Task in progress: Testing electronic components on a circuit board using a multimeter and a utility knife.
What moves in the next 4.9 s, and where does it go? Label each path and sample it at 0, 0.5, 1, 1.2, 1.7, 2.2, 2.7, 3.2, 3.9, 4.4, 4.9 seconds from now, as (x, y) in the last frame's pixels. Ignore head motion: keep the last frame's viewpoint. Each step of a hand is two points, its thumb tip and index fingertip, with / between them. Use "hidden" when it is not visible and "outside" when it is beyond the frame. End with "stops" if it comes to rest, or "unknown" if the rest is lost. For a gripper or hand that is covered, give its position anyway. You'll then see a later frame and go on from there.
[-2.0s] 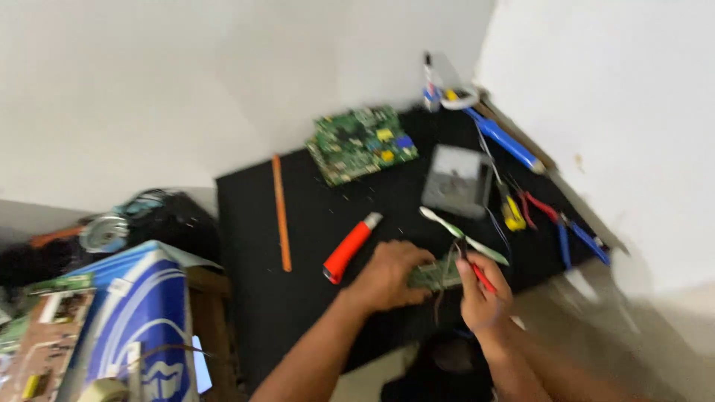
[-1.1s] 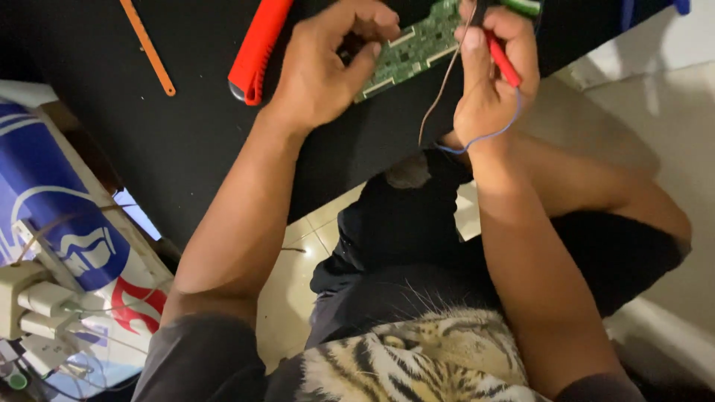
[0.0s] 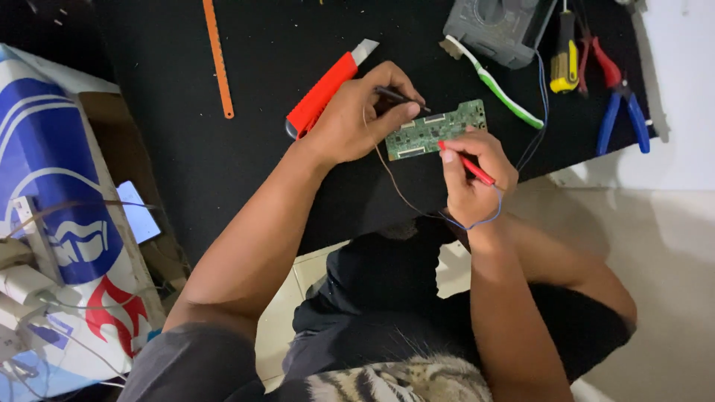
red multimeter probe: (469, 165) (469, 158) (474, 163) (472, 174) (467, 161) (476, 164) (510, 152) (480, 144) (459, 151) stops
black multimeter probe: (398, 97) (380, 90) (387, 99) (393, 102) (392, 100) (394, 104) (398, 110) (394, 110) (391, 114) stops
left hand: (413, 113)/(411, 100) (395, 115)/(396, 103) (399, 118)/(400, 105) (403, 118)/(405, 106) (404, 115)/(405, 103) (406, 120)/(408, 108) (411, 121)/(412, 109) (408, 124)/(406, 111) (405, 132)/(403, 120) stops
right hand: (446, 151)/(450, 145) (449, 151)/(455, 145) (454, 151)/(456, 149) (453, 155)/(455, 151) (451, 145)/(454, 139) (459, 149)/(459, 145) (489, 142)/(491, 137) (460, 132)/(463, 132) (437, 143)/(436, 143) stops

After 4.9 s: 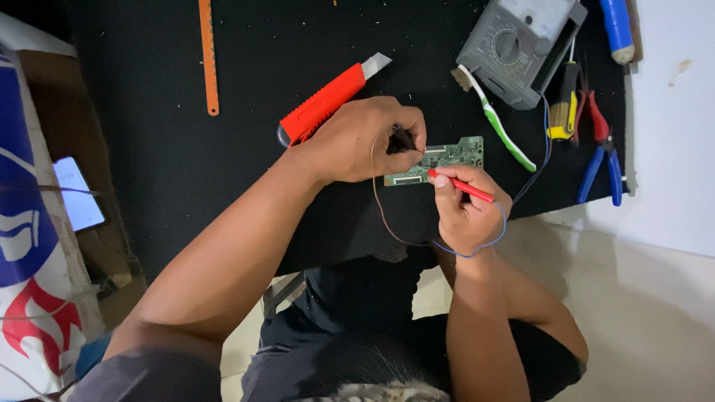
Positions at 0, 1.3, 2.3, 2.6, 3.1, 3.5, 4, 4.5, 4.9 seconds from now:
right hand: (437, 172)/(436, 172) (439, 169)/(438, 169) (441, 166)/(438, 166) (441, 166)/(438, 166) (443, 165)/(441, 165) (444, 173)/(445, 172) (429, 176)/(431, 175) stops

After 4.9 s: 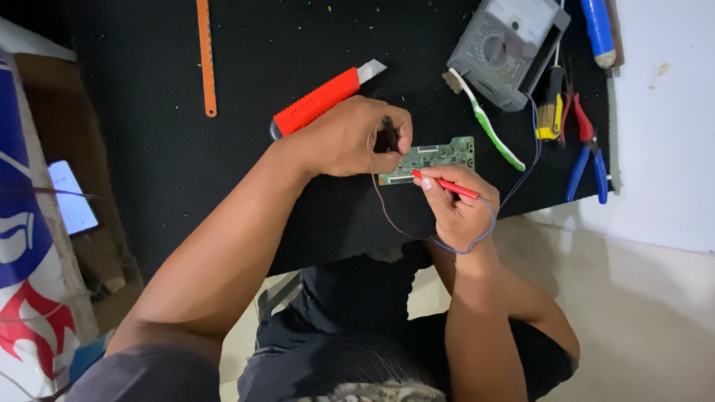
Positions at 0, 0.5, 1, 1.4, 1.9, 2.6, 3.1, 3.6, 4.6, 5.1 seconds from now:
red multimeter probe: (445, 184) (443, 188) (445, 190) (443, 189) (444, 192) (447, 236) (522, 227) (513, 230) (507, 225) (501, 224)
black multimeter probe: (390, 134) (392, 132) (399, 122) (404, 127) (402, 128) (431, 221) (532, 202) (526, 205) (521, 201) (514, 202)
left hand: (401, 158)/(396, 149) (401, 159)/(397, 147) (404, 149)/(414, 114) (407, 153)/(418, 119) (406, 157)/(414, 125) (451, 244)/(450, 227) (387, 216)/(395, 200) (423, 247)/(434, 224) (414, 225)/(408, 209) (418, 242)/(412, 217)
right hand: (418, 177)/(419, 174) (420, 177)/(421, 174) (423, 177)/(423, 176) (421, 179)/(421, 176) (424, 183)/(423, 177) (427, 228)/(441, 211) (512, 211)/(522, 201) (507, 215)/(511, 207) (499, 209)/(504, 204) (493, 209)/(499, 205)

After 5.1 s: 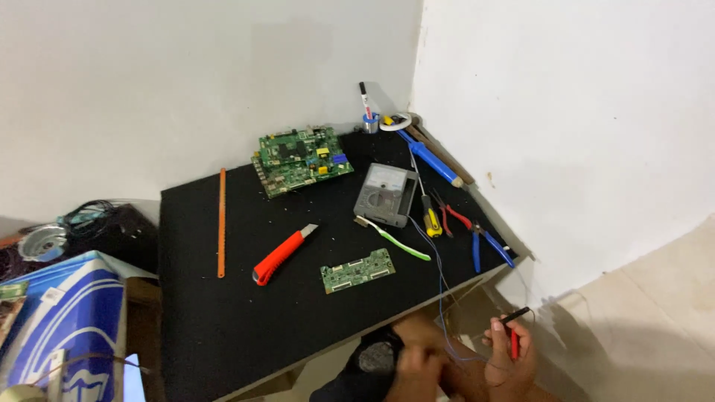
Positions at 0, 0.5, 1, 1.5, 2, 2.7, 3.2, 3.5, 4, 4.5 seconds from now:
red multimeter probe: (514, 341) (518, 343) (519, 344) (523, 350) (520, 348) (517, 350) (519, 340) (523, 344) (442, 363) (424, 290)
black multimeter probe: (513, 316) (516, 316) (520, 319) (521, 324) (518, 322) (515, 324) (519, 316) (517, 327) (399, 337) (341, 284)
left hand: (451, 381)/(438, 356) (455, 380)/(452, 360) (453, 384)/(444, 361) outside/(459, 382) (458, 389)/(447, 352) (459, 394)/(456, 361) (458, 383)/(460, 354) (448, 363)/(450, 348) (415, 350)/(426, 338) (350, 286)/(349, 270)
right hand: (497, 327)/(505, 323) (501, 329)/(508, 324) (501, 332)/(510, 328) (503, 335)/(511, 329) (501, 334)/(510, 329) (498, 334)/(505, 330) (501, 326)/(509, 321) (502, 331)/(514, 331) (432, 356)/(438, 345) (413, 284)/(413, 275)

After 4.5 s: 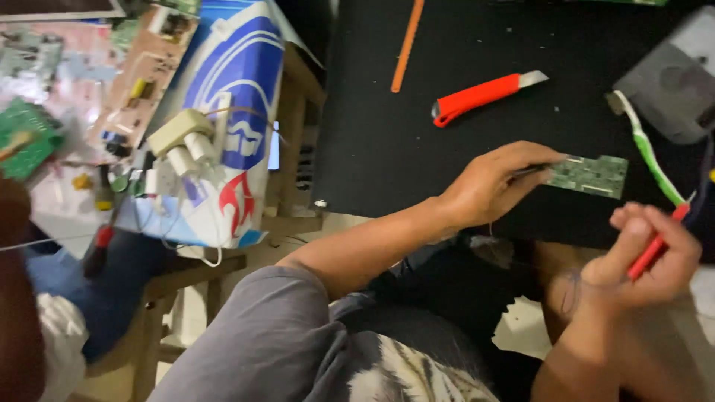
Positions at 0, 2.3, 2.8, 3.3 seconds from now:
red multimeter probe: (658, 242) (574, 185) (589, 188) (589, 206)
black multimeter probe: (530, 170) (568, 180) (587, 178) (592, 174)
right hand: (643, 224)/(654, 214) (560, 175)/(568, 167) (572, 171)/(584, 158) (580, 196)/(596, 177)

